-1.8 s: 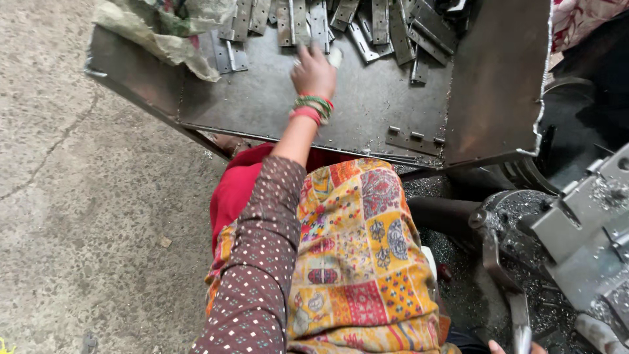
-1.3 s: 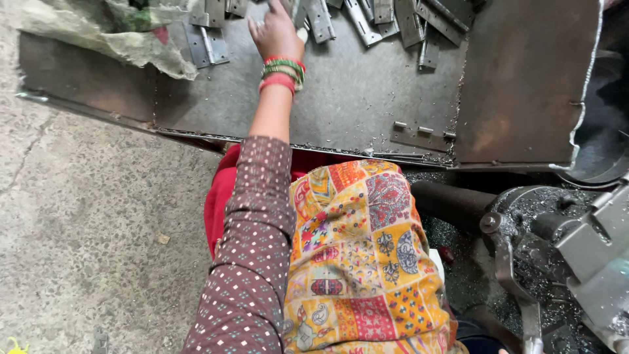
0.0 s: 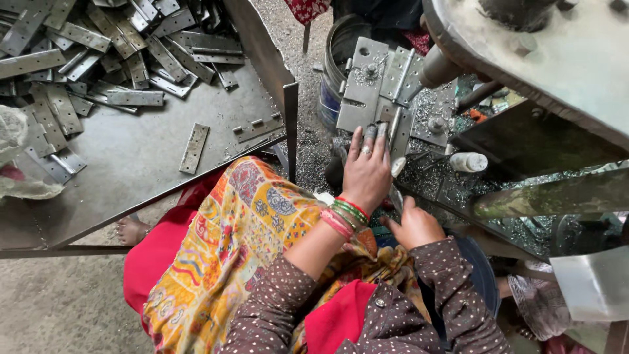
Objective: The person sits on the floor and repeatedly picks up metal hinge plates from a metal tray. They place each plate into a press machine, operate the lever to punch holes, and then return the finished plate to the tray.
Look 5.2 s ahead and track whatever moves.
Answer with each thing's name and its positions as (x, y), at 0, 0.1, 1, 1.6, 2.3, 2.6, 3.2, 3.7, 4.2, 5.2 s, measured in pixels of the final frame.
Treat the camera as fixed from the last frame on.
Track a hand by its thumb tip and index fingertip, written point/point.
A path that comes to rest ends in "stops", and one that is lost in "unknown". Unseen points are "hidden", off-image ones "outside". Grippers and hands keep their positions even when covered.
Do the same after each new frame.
steel hinge with holes: (395, 129) (396, 119) (395, 100) (400, 86) (404, 65) (395, 104) (380, 112) (396, 121) (393, 115) (394, 102)
metal machine lever: (395, 197) (395, 195) (383, 210) (382, 209) (384, 202) (394, 197) (397, 201) (398, 202) (381, 208) (384, 211)
left hand: (386, 158)/(382, 135) (388, 149)/(382, 128) (389, 125)/(384, 109) (393, 121)/(388, 110) (389, 101)/(388, 99) (390, 148)/(388, 131) (412, 125)/(413, 113) (386, 150)/(385, 128) (383, 145)/(381, 129) (386, 131)/(383, 118)
right hand: (383, 218)/(408, 206) (386, 218)/(409, 206) (373, 229)/(393, 219) (372, 231)/(392, 221) (372, 231)/(390, 219) (400, 206)/(418, 188) (409, 203)/(429, 187) (408, 205)/(421, 189) (371, 231)/(389, 217) (375, 233)/(393, 222)

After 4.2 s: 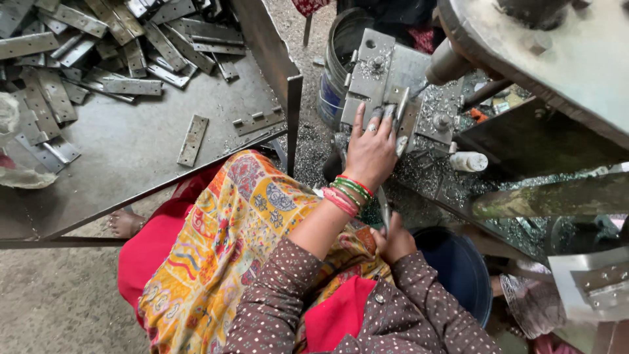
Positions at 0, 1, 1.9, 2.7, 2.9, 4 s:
steel hinge with holes: (400, 113) (401, 99) (410, 88) (402, 72) stops
steel hinge with holes: (193, 141) (193, 141) (193, 141) (193, 141) (195, 144) (351, 97)
metal machine lever: (383, 206) (386, 210) (396, 198) (406, 196) (406, 196) (392, 182)
left hand: (388, 143)/(387, 127) (392, 128)/(389, 115) (395, 124)/(393, 109) (240, 125)/(235, 115) (195, 144)/(186, 136) (343, 122)/(337, 97)
right hand: (373, 229)/(391, 215) (377, 231)/(395, 220) (385, 224)/(409, 215) (415, 205)/(430, 190) (421, 200)/(434, 188) (399, 199)/(405, 186)

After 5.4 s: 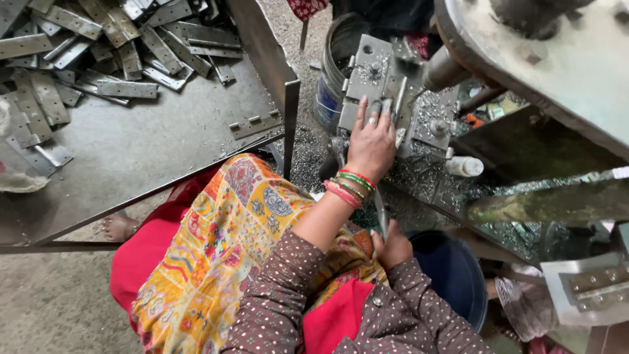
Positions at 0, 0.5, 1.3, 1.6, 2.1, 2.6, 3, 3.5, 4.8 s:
steel hinge with holes: (398, 102) (408, 87) (412, 69) (403, 92) (405, 130) (381, 115) (398, 114) (397, 116) (402, 102)
metal machine lever: (380, 211) (385, 206) (385, 206) (397, 196) (400, 204) (401, 199) (395, 193) (386, 203) (390, 202)
left hand: (389, 130)/(386, 115) (396, 122)/(394, 111) (397, 107)/(392, 99) (396, 134)/(393, 124) (410, 150)/(409, 148) (375, 127)/(365, 104) (391, 136)/(387, 119) (394, 139)/(387, 118) (392, 133)/(388, 119)
right hand: (373, 228)/(388, 222) (379, 228)/(399, 215) (374, 230)/(395, 217) (405, 204)/(423, 186) (417, 198)/(434, 184) (417, 202)/(434, 185) (407, 206)/(423, 189) (379, 230)/(401, 220) (381, 229)/(401, 221)

